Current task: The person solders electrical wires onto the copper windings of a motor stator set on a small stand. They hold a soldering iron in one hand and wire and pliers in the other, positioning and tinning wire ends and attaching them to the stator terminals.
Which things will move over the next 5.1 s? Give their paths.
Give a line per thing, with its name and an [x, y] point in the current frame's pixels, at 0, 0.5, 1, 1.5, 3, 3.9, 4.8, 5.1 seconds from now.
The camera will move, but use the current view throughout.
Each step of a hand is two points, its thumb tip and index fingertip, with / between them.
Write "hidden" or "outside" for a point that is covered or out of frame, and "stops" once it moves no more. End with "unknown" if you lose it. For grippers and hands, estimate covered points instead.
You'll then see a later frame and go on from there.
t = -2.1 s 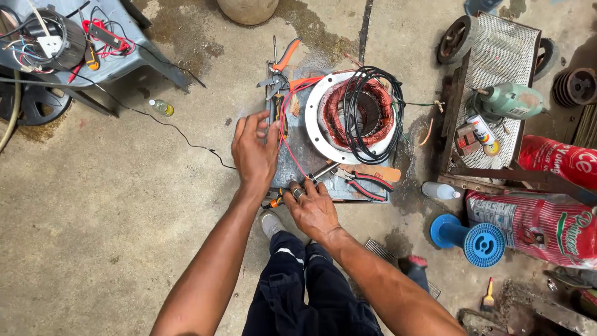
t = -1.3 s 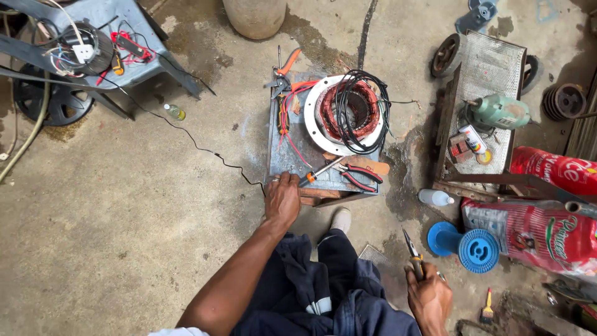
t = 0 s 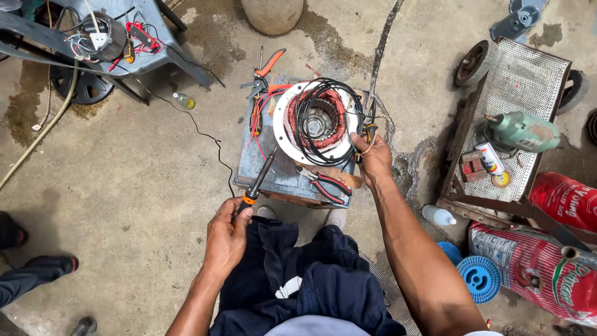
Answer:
soldering iron with orange and black handle: [250, 197] [182, 169] [164, 158] [196, 166] [209, 178] stops
needle-nose pliers with yellow and black grips: [370, 128] [344, 171] [294, 174] [293, 231] [254, 185] [254, 185] [247, 185] [249, 187]
coil of black cable: [329, 123] [316, 135] [309, 135] [292, 126] stops
left hand: [251, 208]/[251, 201] [172, 182]/[178, 175] [155, 169]/[163, 165] [186, 176]/[195, 170] [198, 184]/[206, 186] stops
right hand: [355, 135]/[364, 140] [346, 171]/[346, 172] [315, 169]/[318, 179] [291, 230]/[291, 231] [248, 204]/[252, 210] [249, 202]/[252, 210] [243, 198]/[246, 212] [248, 202]/[250, 219]

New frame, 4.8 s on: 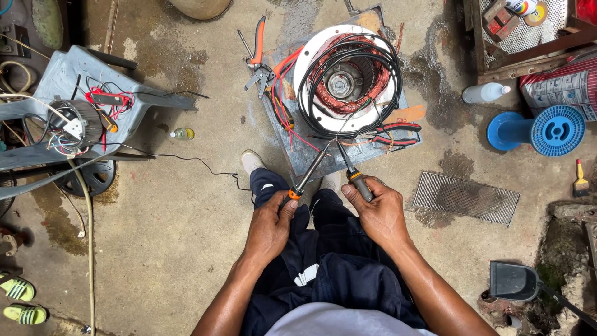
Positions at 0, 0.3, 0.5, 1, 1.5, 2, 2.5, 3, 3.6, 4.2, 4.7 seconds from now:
soldering iron with orange and black handle: [296, 192] [295, 193] [295, 193] [306, 193] [307, 194] [305, 189] [301, 191] [300, 193] [300, 192] [302, 188] [271, 201]
needle-nose pliers with yellow and black grips: [354, 174] [354, 173] [356, 175] [366, 184] [368, 184] [365, 184] [364, 185] [364, 187] [364, 188] [368, 183] [360, 169]
left hand: [294, 203]/[299, 198] [294, 204]/[298, 199] [294, 203]/[298, 199] [304, 203]/[307, 197] [305, 204]/[308, 197] [305, 200]/[302, 193] [300, 203]/[296, 200] [299, 204]/[296, 198] [301, 204]/[294, 200] [302, 202]/[296, 197] [275, 213]/[271, 206]
right hand: [341, 187]/[351, 197] [345, 187]/[356, 201] [346, 187]/[357, 203] [359, 192]/[360, 210] [362, 191]/[364, 209] [358, 192]/[371, 210] [360, 193]/[375, 210] [362, 195]/[377, 209] [360, 195]/[377, 210] [361, 193]/[376, 209] [351, 184]/[365, 191]

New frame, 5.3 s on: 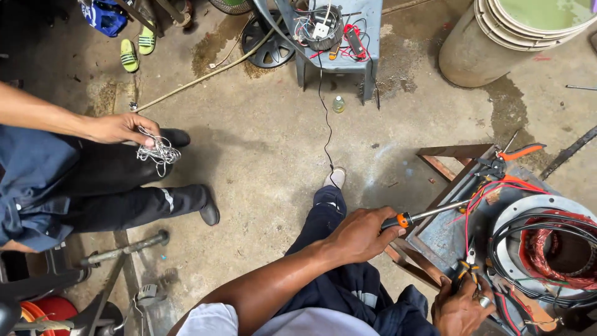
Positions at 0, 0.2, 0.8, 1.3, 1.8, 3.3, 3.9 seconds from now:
soldering iron with orange and black handle: [405, 219] [402, 212] [389, 174] [389, 183] [450, 206] [588, 185] [593, 217]
tangled bundle of solder wire: [159, 152] [159, 152] [261, 217] [435, 256] [492, 274] outside outside
left hand: [397, 231]/[395, 224] [397, 224]/[392, 219] [382, 187]/[381, 181] [393, 207]/[388, 197] [447, 230]/[445, 227] [561, 231]/[580, 206] [568, 256]/[580, 233]
right hand: [444, 280]/[467, 277] [447, 285]/[475, 292] [310, 239]/[314, 224] [430, 257]/[427, 243] [470, 275]/[475, 264] outside outside

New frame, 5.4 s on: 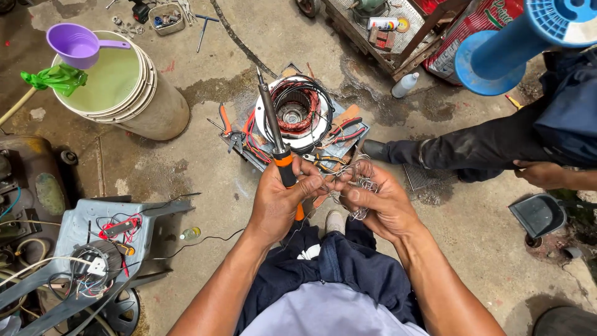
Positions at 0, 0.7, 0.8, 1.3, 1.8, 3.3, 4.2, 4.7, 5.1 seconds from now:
soldering iron with orange and black handle: [283, 157] [254, 151] [250, 153] [227, 176] [241, 179] [281, 205] [295, 211] stops
tangled bundle of solder wire: [357, 187] [370, 196] [373, 194] [438, 202] [485, 198] [386, 195] [359, 170] stops
left hand: [319, 176]/[298, 172] [286, 172]/[269, 166] [286, 171]/[265, 167] [259, 204]/[232, 202] [263, 214]/[243, 208] [295, 219]/[280, 223] [299, 217]/[295, 222] stops
right hand: [349, 193]/[348, 174] [368, 201]/[359, 185] [374, 201]/[365, 179] [453, 195]/[451, 188] [547, 188]/[549, 195] [399, 199]/[396, 193] [349, 171]/[346, 167] stops

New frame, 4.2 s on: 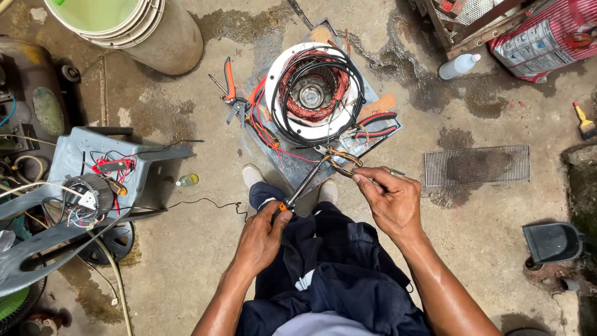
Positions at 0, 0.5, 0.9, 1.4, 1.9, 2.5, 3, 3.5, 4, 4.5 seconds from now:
left hand: [289, 213]/[285, 214] [287, 213]/[287, 216] [288, 213]/[289, 215] [286, 213]/[288, 218] [286, 215]/[289, 219] [284, 212]/[290, 220] [283, 211]/[293, 222] [280, 209]/[289, 226] stops

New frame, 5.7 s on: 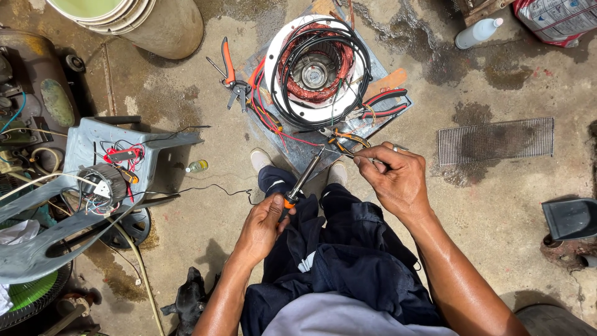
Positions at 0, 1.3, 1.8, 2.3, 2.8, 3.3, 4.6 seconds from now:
soldering iron with orange and black handle: [290, 199] [301, 221] [289, 212] [277, 203] [267, 194] [279, 197] [278, 208]
tangled bundle of solder wire: [368, 161] [374, 163] [367, 171] [368, 174] [366, 169] [358, 171] [334, 182]
left hand: [277, 196]/[292, 215] [292, 224]/[293, 237] unknown
right hand: [359, 159]/[355, 160] [371, 163]/[368, 160] [362, 175]/[360, 172] [364, 177]/[361, 173] [363, 171]/[361, 168] [357, 173]/[355, 169] [352, 168]/[355, 167]

